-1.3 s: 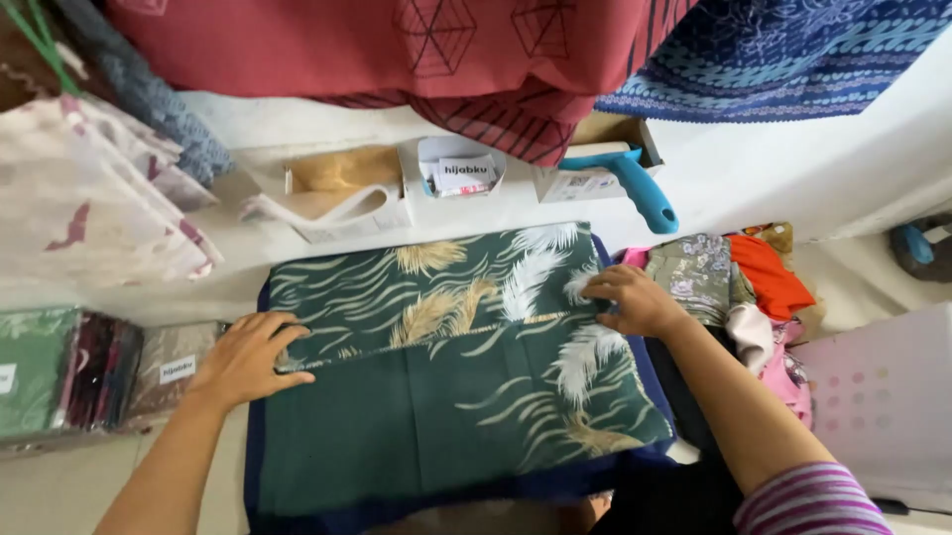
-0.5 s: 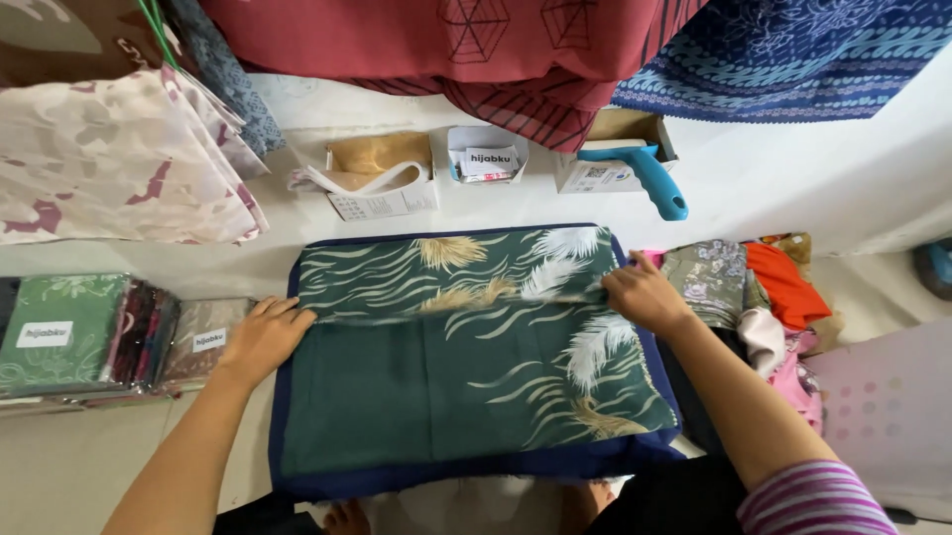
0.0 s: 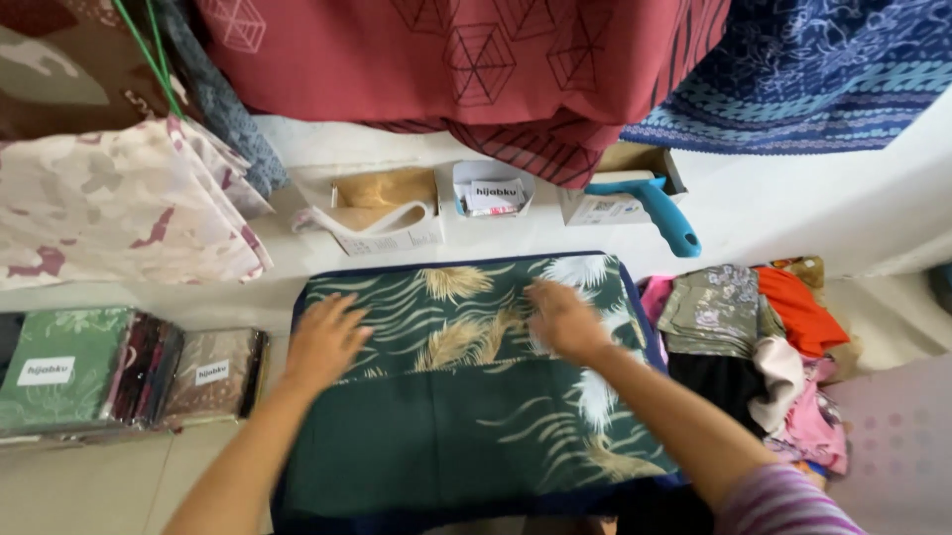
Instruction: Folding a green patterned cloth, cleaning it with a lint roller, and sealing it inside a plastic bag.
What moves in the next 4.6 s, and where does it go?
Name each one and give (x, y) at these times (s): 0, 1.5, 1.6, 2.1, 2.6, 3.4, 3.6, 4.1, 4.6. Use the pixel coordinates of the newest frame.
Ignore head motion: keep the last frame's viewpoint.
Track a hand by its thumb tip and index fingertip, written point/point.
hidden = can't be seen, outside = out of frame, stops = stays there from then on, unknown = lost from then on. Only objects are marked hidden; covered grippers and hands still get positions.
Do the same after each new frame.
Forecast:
green feather-patterned cloth: (473, 383) (474, 386) (474, 386) (478, 381) (478, 368) (480, 314) (475, 317) (467, 313) (464, 315)
left hand: (369, 328)/(364, 313) (362, 461)/(365, 411) (347, 476)/(352, 424) (332, 521)/(342, 494) (300, 497)/(313, 483) (312, 284)/(301, 285) (320, 286)/(307, 288) (318, 276)/(305, 284) (324, 285)/(307, 285)
right hand: (534, 318)/(528, 294) (599, 433)/(588, 388) (617, 435)/(606, 391) (616, 477)/(588, 450) (674, 423)/(647, 413) (614, 260)/(626, 264) (608, 265)/(614, 269) (605, 254)/(612, 260) (604, 264)/(606, 242)

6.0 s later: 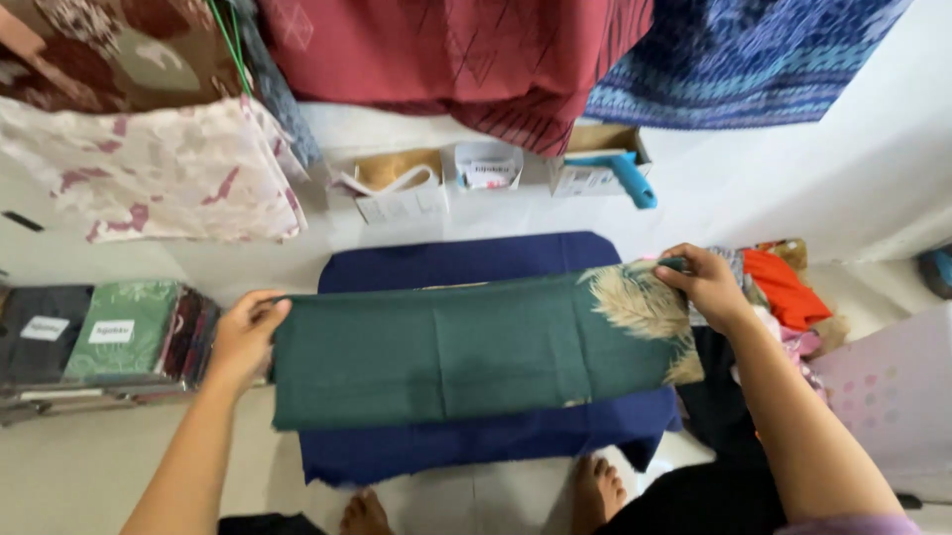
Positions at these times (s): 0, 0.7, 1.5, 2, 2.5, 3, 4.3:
blue-handled lint roller: (622, 169) (622, 169) (622, 169) (622, 169) (613, 166) (558, 255) (519, 330)
left hand: (287, 302)/(284, 294) (445, 349)/(441, 315) (434, 343)/(422, 313) (347, 358)/(337, 328) (325, 358)/(319, 332) (337, 408)/(339, 341) (389, 345)/(388, 314)
right hand: (658, 273)/(661, 259) (482, 341)/(469, 313) (512, 341)/(515, 308) (584, 316)/(593, 291) (598, 178)/(621, 147) (596, 286)/(584, 254) (542, 328)/(525, 320)

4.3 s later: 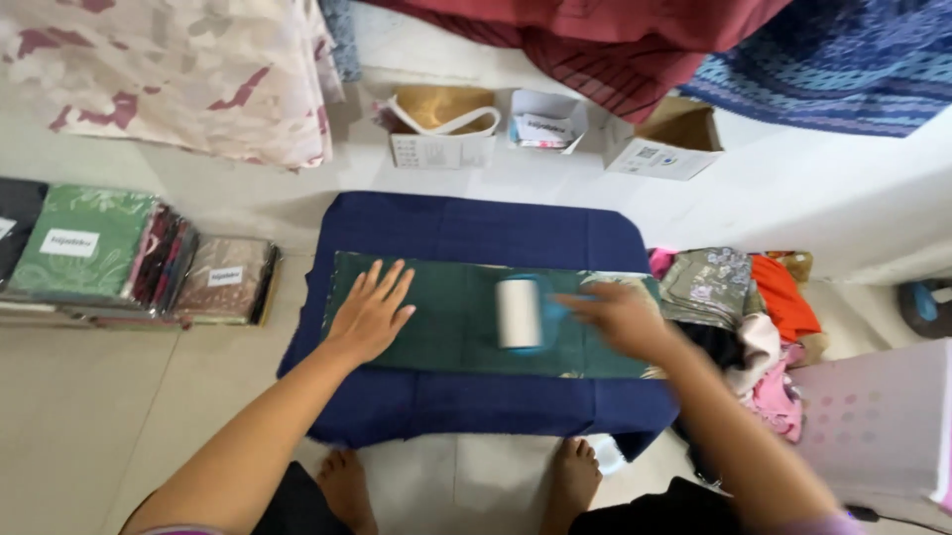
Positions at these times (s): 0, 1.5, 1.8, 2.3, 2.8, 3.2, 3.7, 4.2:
green feather-patterned cloth: (488, 317) (488, 317) (488, 317) (488, 317) (478, 315) (508, 312) (593, 331) (591, 312)
blue-handled lint roller: (550, 312) (678, 345) (739, 266) (702, 133) (691, 152) stops
left hand: (409, 309)/(411, 274) (398, 310)/(392, 275) (398, 306)/(392, 264) (374, 273)/(341, 261) (387, 294)/(353, 281) (363, 279)/(374, 258) (557, 282)/(542, 227) (673, 337)/(662, 288)
right hand: (579, 314)/(562, 303) (718, 357)/(690, 337) (773, 301)/(774, 263) (709, 151)/(703, 130) (649, 192)/(634, 173) (500, 274)/(519, 249) (581, 244)/(559, 244) (681, 293)/(654, 304)

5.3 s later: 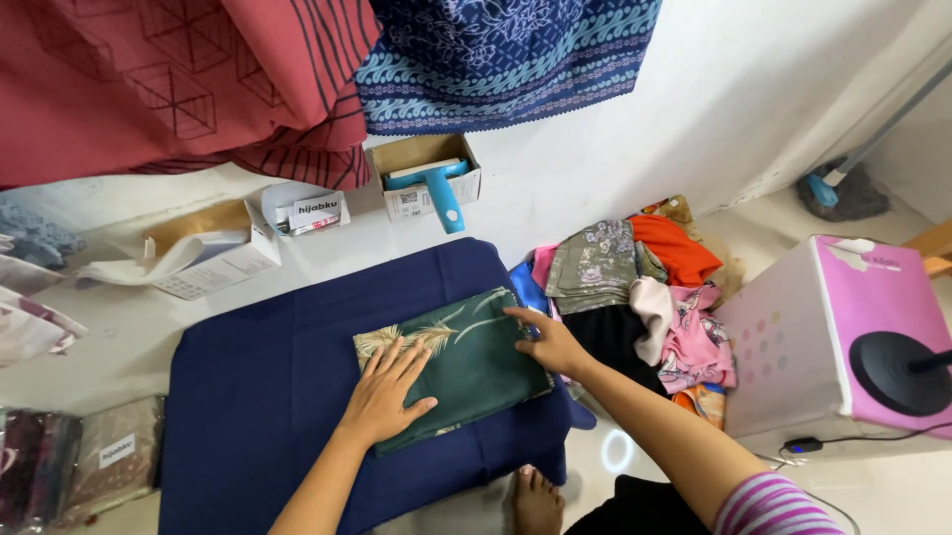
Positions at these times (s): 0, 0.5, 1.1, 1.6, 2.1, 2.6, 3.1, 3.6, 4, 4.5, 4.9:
green feather-patterned cloth: (454, 369) (450, 367) (443, 373) (441, 370) (429, 377) (351, 388) (275, 487) (289, 392) (324, 410) (331, 400) (323, 358)
left hand: (436, 399)/(428, 348) (436, 405)/(426, 351) (383, 344)/(379, 321) (376, 341)/(366, 331) (369, 333)/(366, 324) (308, 335)/(323, 335) (196, 363)/(195, 355) (275, 459)/(293, 450) (298, 497)/(329, 458) (313, 491)/(335, 421) (285, 371)/(291, 407)
right hand: (519, 347)/(504, 310) (495, 327)/(480, 298) (485, 350)/(472, 327) (426, 432)/(421, 374) (366, 468)/(350, 442) (401, 396)/(407, 400) (335, 329)/(340, 293) (384, 418)/(379, 420) (428, 463)/(375, 437) (433, 442)/(370, 425) (397, 328)/(403, 352)

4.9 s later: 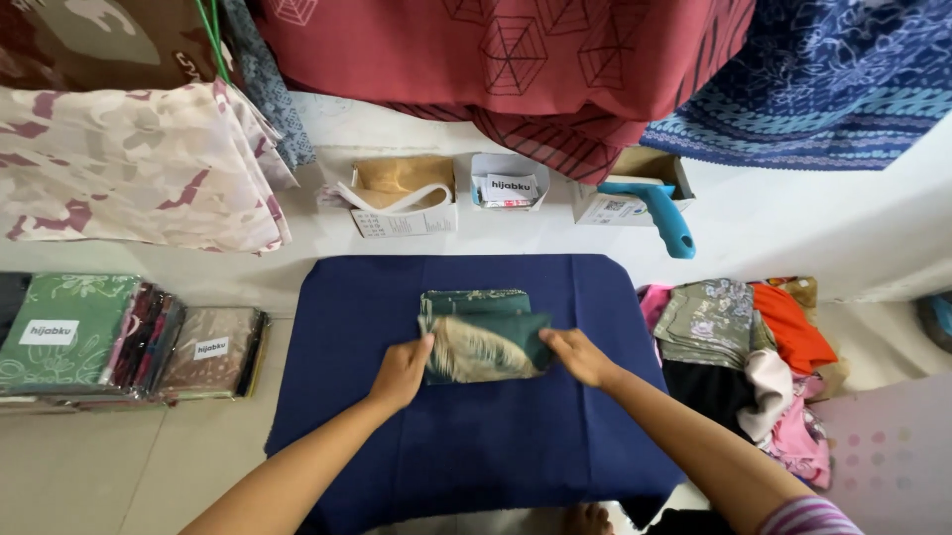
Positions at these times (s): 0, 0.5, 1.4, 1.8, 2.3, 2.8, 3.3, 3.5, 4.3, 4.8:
green feather-patterned cloth: (482, 339) (484, 321) (482, 324) (483, 323) (486, 330) (486, 367) (492, 380) (489, 372) (486, 347) (497, 344)
left hand: (429, 337)/(421, 373) (437, 306)/(428, 316) (436, 307)/(428, 288) (433, 308)/(430, 290) (447, 306)/(437, 289) (434, 378)/(449, 390) (452, 439)/(474, 412) (447, 412)/(460, 396) (436, 326)/(429, 345) (488, 337)/(467, 329)
right hand: (548, 331)/(539, 354) (536, 297)/(538, 310) (530, 301)/(538, 310) (527, 300)/(534, 281) (507, 321)/(518, 306) (523, 374)/(519, 373) (540, 416)/(513, 398) (535, 402)/(510, 385) (521, 315)/(531, 328) (524, 314)/(533, 329)

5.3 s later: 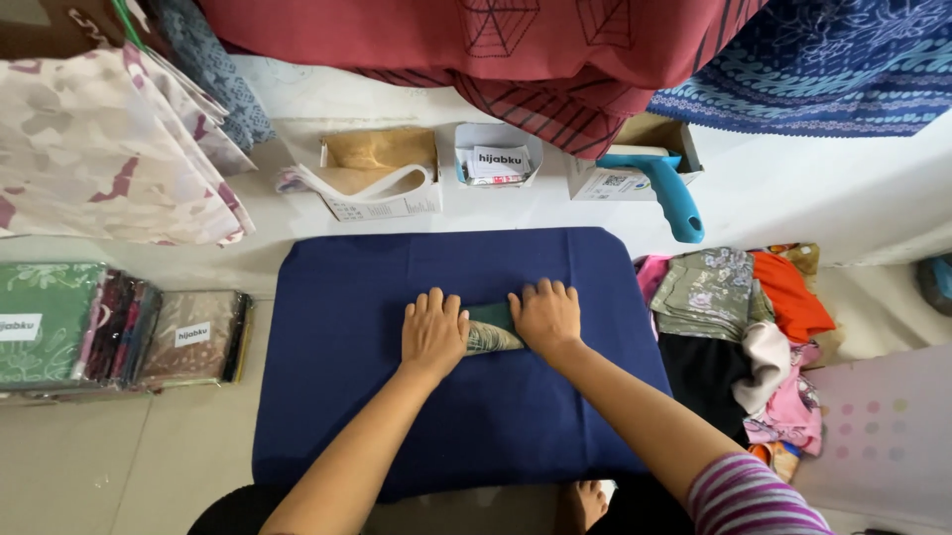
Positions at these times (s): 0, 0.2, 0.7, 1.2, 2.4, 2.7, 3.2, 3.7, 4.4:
green feather-patterned cloth: (488, 328) (479, 333) (476, 333) (493, 359) (604, 336) (611, 342) stops
clear plastic bag: hidden hidden hidden hidden hidden hidden (373, 185) (345, 251) (362, 359)
left hand: (467, 314)/(453, 313) (467, 315)/(452, 316) (466, 318)/(450, 320) (493, 357)/(462, 344) (531, 340)/(542, 318) (445, 293)/(442, 277) (385, 200)/(361, 197) (198, 223)/(216, 229) (332, 394)/(351, 388)
right hand: (512, 295)/(530, 299) (487, 311)/(488, 301) (478, 325)/(492, 310) (504, 351)/(521, 346) (647, 381)/(657, 337) (650, 351)/(660, 309) (630, 322)/(635, 285) (628, 310)/(627, 275) (409, 381)/(410, 374)

